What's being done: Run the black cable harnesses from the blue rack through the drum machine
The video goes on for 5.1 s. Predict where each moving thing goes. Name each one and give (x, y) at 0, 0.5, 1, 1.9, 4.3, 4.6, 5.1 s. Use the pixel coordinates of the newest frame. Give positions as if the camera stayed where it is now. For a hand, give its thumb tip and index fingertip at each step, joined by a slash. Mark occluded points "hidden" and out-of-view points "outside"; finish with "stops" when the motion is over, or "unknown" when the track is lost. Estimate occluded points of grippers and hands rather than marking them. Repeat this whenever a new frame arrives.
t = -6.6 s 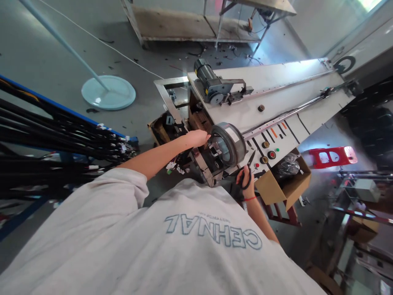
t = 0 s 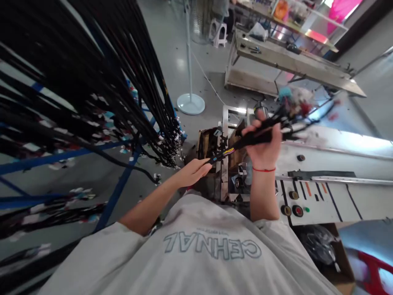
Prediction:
black cable harness: (228, 152) (187, 186) (237, 167) (226, 173) (264, 169) (234, 169) (222, 176)
left hand: (214, 166)/(203, 177) (170, 182)/(158, 185) (235, 170)/(231, 173) (229, 177)/(226, 181) (247, 178)/(247, 175) (234, 174)/(231, 167) (221, 180)/(216, 182)
right hand: (279, 122)/(259, 116) (229, 170)/(223, 169) (244, 173)/(245, 172) (241, 169)/(245, 162) (303, 183)/(301, 178) (298, 212)/(299, 214) (293, 205)/(295, 215)

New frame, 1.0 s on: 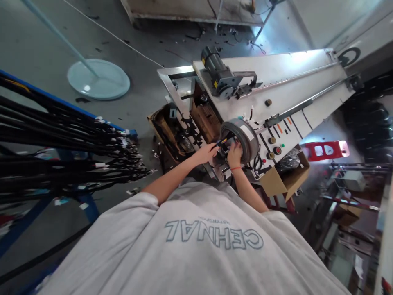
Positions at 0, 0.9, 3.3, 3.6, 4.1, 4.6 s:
black cable harness: (219, 144) (212, 156) (243, 131) (216, 146) (208, 159) (198, 166)
left hand: (219, 149)/(217, 154) (216, 158)/(215, 162) (231, 146)/(230, 143) (218, 152)/(211, 145) (209, 163)/(205, 167) (189, 177)/(186, 180)
right hand: (228, 146)/(228, 143) (223, 145)/(224, 135) (277, 128)/(273, 123) (275, 149)/(275, 149) (271, 146)/(273, 151) (253, 160)/(254, 153)

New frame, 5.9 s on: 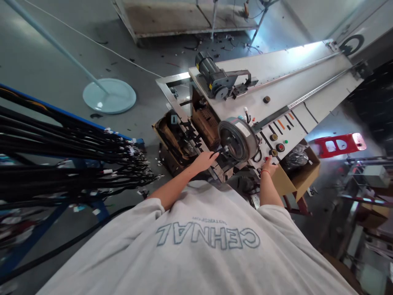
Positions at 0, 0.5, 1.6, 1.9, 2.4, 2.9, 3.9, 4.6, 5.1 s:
black cable harness: (216, 154) (211, 154) (209, 159) (208, 159) (209, 159) (209, 160) (197, 160) stops
left hand: (218, 154)/(214, 162) (212, 157)/(209, 164) (210, 163)/(207, 166) (210, 164)/(207, 167) (210, 164)/(207, 166) (210, 164)/(207, 167) (165, 158)/(164, 163) (189, 172)/(188, 174) (192, 171)/(192, 173)

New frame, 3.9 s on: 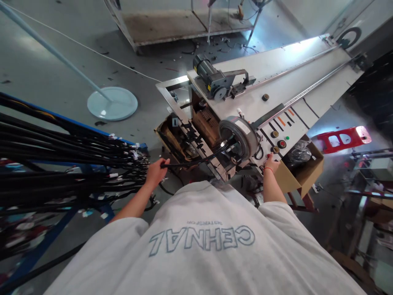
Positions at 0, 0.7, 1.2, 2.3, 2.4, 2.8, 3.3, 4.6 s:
black cable harness: (200, 161) (201, 163) (201, 162) (200, 162) (201, 162) (201, 162) (201, 161) (212, 156)
left hand: (168, 160)/(167, 165) (192, 172)/(191, 175) (195, 171)/(195, 173) (195, 170)/(195, 171) (195, 170)/(196, 170) (195, 171)/(196, 172) (196, 171)/(196, 172) (209, 159)/(208, 163)

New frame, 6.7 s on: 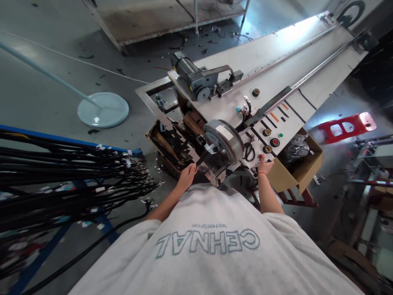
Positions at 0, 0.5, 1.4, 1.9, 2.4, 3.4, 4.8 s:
left hand: (195, 164)/(197, 172) (196, 164)/(196, 172) (196, 164)/(197, 172) (198, 164)/(194, 174) (198, 178)/(192, 183) (200, 165)/(199, 169) (201, 170)/(200, 175)

